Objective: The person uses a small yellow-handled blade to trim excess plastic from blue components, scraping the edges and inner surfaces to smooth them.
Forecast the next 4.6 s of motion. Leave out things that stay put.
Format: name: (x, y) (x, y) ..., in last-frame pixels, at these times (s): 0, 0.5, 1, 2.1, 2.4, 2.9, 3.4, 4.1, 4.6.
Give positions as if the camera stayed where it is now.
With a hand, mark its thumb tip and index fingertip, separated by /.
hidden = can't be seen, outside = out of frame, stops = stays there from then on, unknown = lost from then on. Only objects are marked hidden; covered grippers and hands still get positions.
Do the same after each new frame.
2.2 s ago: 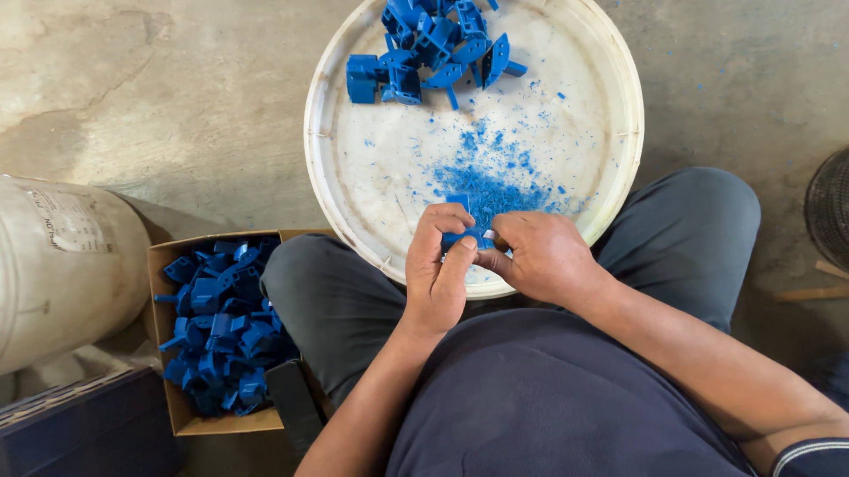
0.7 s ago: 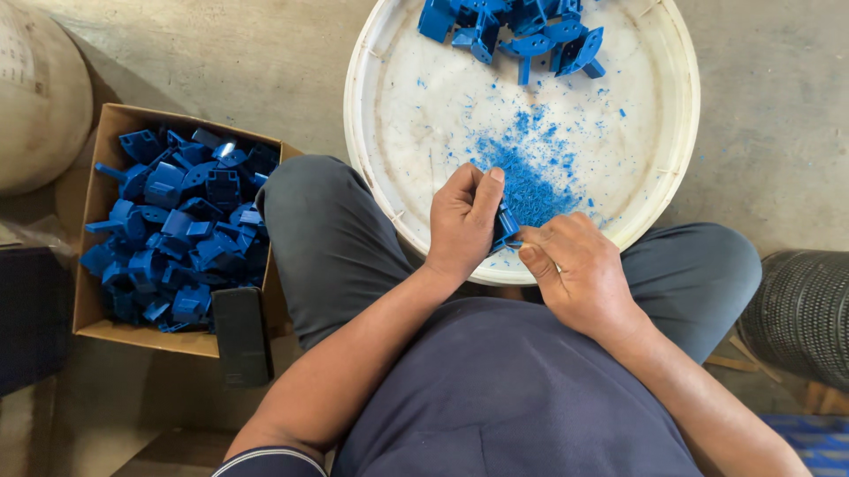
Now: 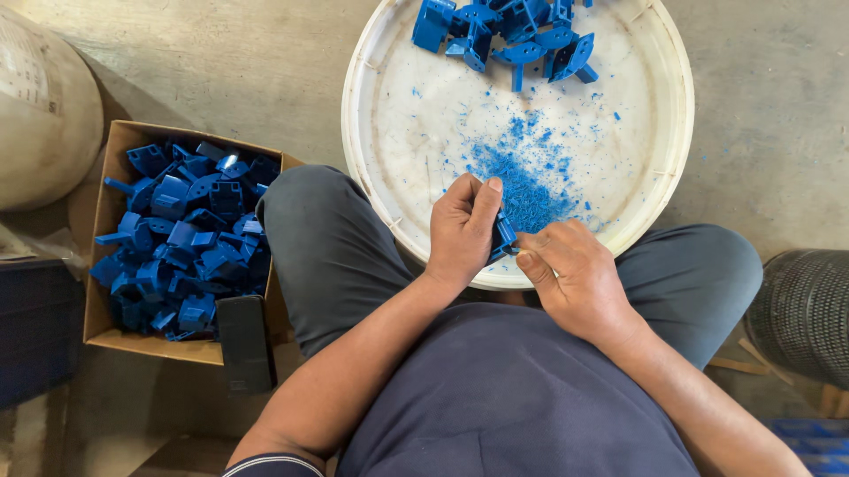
blue plastic component: (501, 235) (504, 234) (529, 230) (507, 245) stops
yellow-handled utility knife: (539, 260) (555, 250) hidden (552, 243) (546, 246) (537, 241) (537, 241) (529, 258) (531, 256)
left hand: (495, 182)/(489, 212) (497, 182)/(487, 215) (512, 179)/(504, 187) (510, 196)/(505, 222) (519, 200)/(509, 224) (519, 198)/(510, 224) (518, 196)/(508, 221) (512, 191)/(505, 218) (512, 190)/(507, 216)
right hand: (517, 255)/(517, 239) (512, 255)/(516, 232) (525, 218)/(523, 204) (506, 282)/(535, 232) (503, 284)/(535, 238) (496, 294)/(537, 244) (495, 282)/(535, 245) (495, 275)/(533, 259) (494, 274)/(532, 259)

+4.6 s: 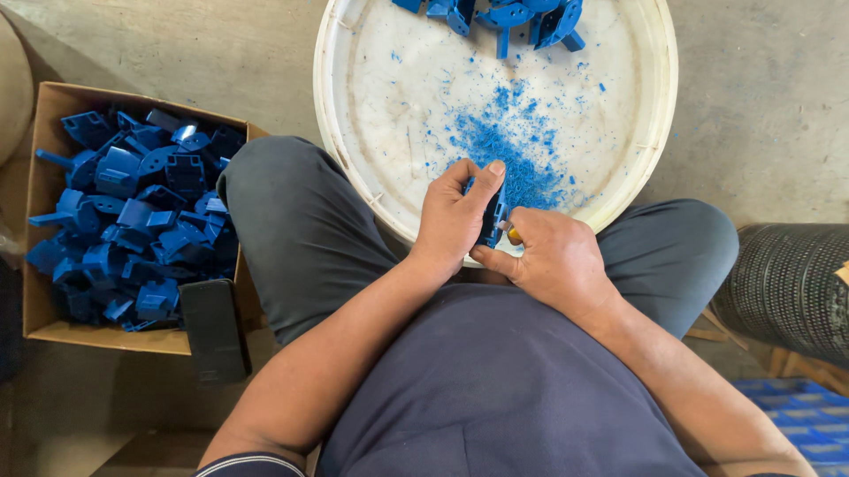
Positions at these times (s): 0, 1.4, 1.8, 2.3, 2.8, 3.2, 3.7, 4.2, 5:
blue plastic component: (492, 217) (489, 215) (489, 198) (490, 199) (487, 198) (493, 219) (494, 218) (486, 215) (487, 212)
yellow-handled utility knife: (515, 235) (522, 243) (529, 221) (523, 222) (518, 236) (511, 193) (514, 194) (502, 225) (521, 224)
left hand: (497, 166)/(490, 194) (490, 163)/(482, 194) (458, 155)/(471, 174) (459, 158)/(473, 180) (455, 152)/(472, 177) (483, 159)/(487, 188) (492, 164)/(486, 190) (484, 158)/(480, 186) (474, 158)/(476, 185)
right hand: (477, 254)/(515, 238) (479, 255)/(521, 245) (492, 229)/(525, 236) (491, 225)/(521, 238) (503, 233)/(522, 239) (519, 194)/(535, 195) (519, 194)/(533, 196) (506, 228)/(521, 226) (486, 245)/(511, 218)

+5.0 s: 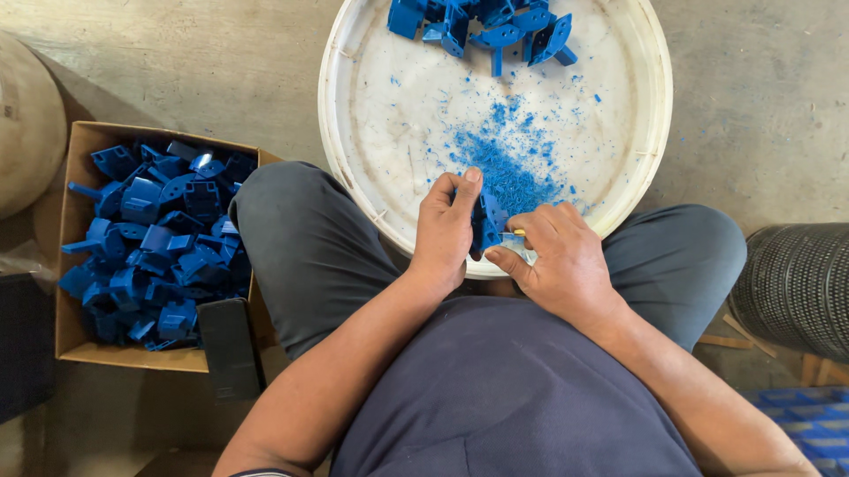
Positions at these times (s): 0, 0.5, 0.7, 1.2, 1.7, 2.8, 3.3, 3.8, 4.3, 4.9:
blue plastic component: (487, 223) (487, 222) (487, 221) (482, 217) (482, 212) (485, 215) (487, 216) (509, 188) (509, 191) (476, 191)
yellow-handled utility knife: (520, 233) (514, 234) (510, 237) (523, 238) (525, 231) (515, 248) (527, 232) (529, 183) (533, 200) (513, 244)
left hand: (472, 172)/(475, 198) (475, 173)/(477, 199) (477, 174)/(477, 198) (469, 168)/(471, 193) (462, 169)/(475, 186) (459, 167)/(471, 197) (461, 181)/(474, 190) (492, 177)/(481, 179) (525, 220)/(491, 205) (461, 159)/(454, 152)
right hand: (487, 255)/(510, 227) (484, 256)/(510, 227) (480, 257)/(511, 238) (488, 257)/(510, 245) (489, 255)/(514, 227) (486, 253)/(523, 259) (497, 245)/(515, 228) (506, 177)/(505, 177) (507, 195)/(508, 176) (523, 253)/(516, 210)

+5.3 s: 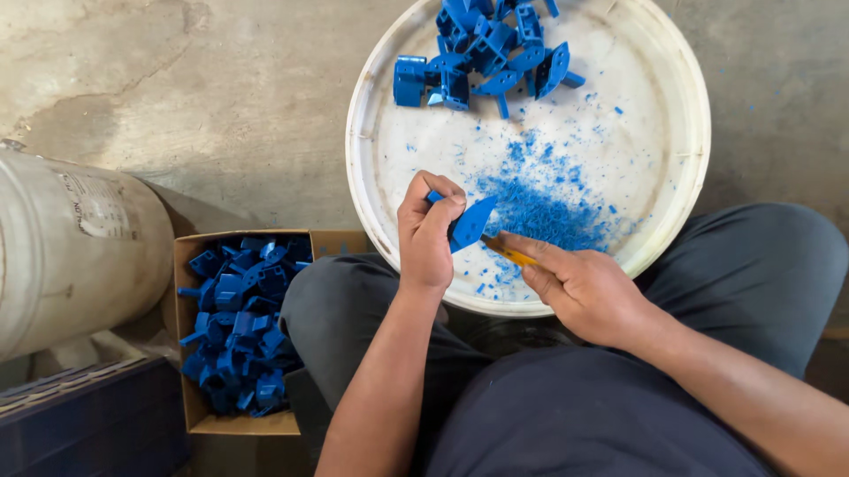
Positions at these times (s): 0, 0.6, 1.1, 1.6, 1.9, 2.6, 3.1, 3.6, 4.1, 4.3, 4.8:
yellow-handled utility knife: (515, 254) (498, 271) (489, 252) (484, 256) (490, 249) (496, 249) (509, 261) (504, 267) (512, 265) (503, 274) (509, 267)
right hand: (523, 274)/(500, 233) (517, 286)/(489, 251) (527, 283)/(489, 246) (528, 289)/(485, 255) (527, 280)/(493, 246) (524, 279)/(494, 242) (524, 278)/(496, 246) (526, 277)/(499, 257) (523, 278)/(502, 250) (522, 288)/(500, 262) (519, 278)/(496, 255)

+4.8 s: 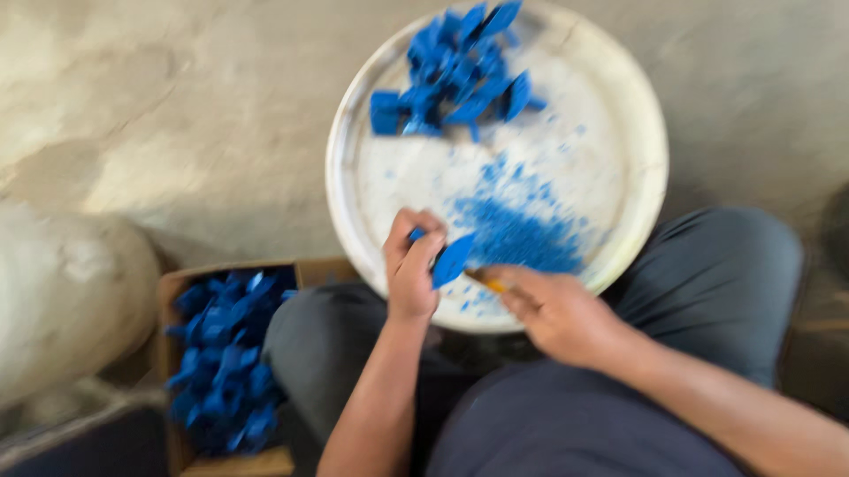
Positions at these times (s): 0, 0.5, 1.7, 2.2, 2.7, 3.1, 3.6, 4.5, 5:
blue plastic component: (448, 258) (433, 259) (450, 251) (448, 246) (449, 242) (449, 242) (451, 243) (502, 246) (515, 224)
yellow-handled utility knife: (492, 284) (478, 282) (488, 277) (485, 273) (478, 260) (478, 249) (479, 250) (534, 212) (543, 188)
left hand: (436, 240)/(432, 238) (427, 237)/(424, 217) (438, 233)/(433, 234) (436, 229)/(431, 229) (435, 226)/(431, 227) (436, 227)/(432, 227) (436, 226)/(434, 228) (495, 227)/(493, 226) (530, 262)/(509, 204)
right hand: (502, 294)/(480, 272) (496, 291)/(478, 258) (502, 290)/(483, 269) (501, 290)/(479, 258) (503, 286)/(483, 259) (512, 279)/(485, 250) (502, 277)/(488, 249) (524, 239)/(523, 228) (551, 202)/(541, 214)

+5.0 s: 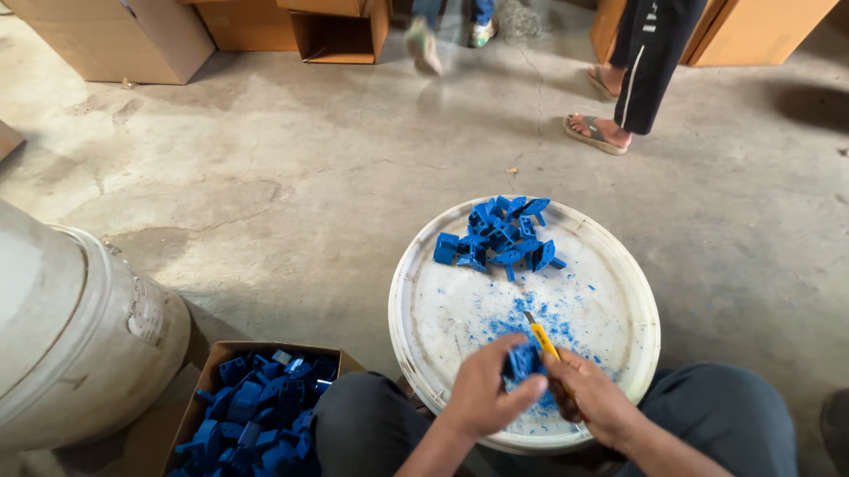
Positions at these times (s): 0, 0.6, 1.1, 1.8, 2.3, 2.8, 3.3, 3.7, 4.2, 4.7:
blue plastic component: (525, 364) (492, 345) (503, 351) stops
yellow-handled utility knife: (545, 343) (529, 358) (526, 368) (520, 363) (521, 360) stops
left hand: (539, 387)/(522, 343) (517, 376)/(505, 335) (519, 379)/(518, 341) (527, 367)/(514, 338) (531, 362)/(513, 337) (537, 362)/(508, 333) (530, 372)/(513, 333) (531, 376)/(513, 337) (530, 376)/(513, 337) (529, 364)/(511, 337)
right hand: (552, 355)/(545, 365) (537, 365)/(529, 354) (534, 377)/(530, 362) (533, 375)/(525, 354) (534, 373)/(526, 351) (536, 366)/(528, 349) stops

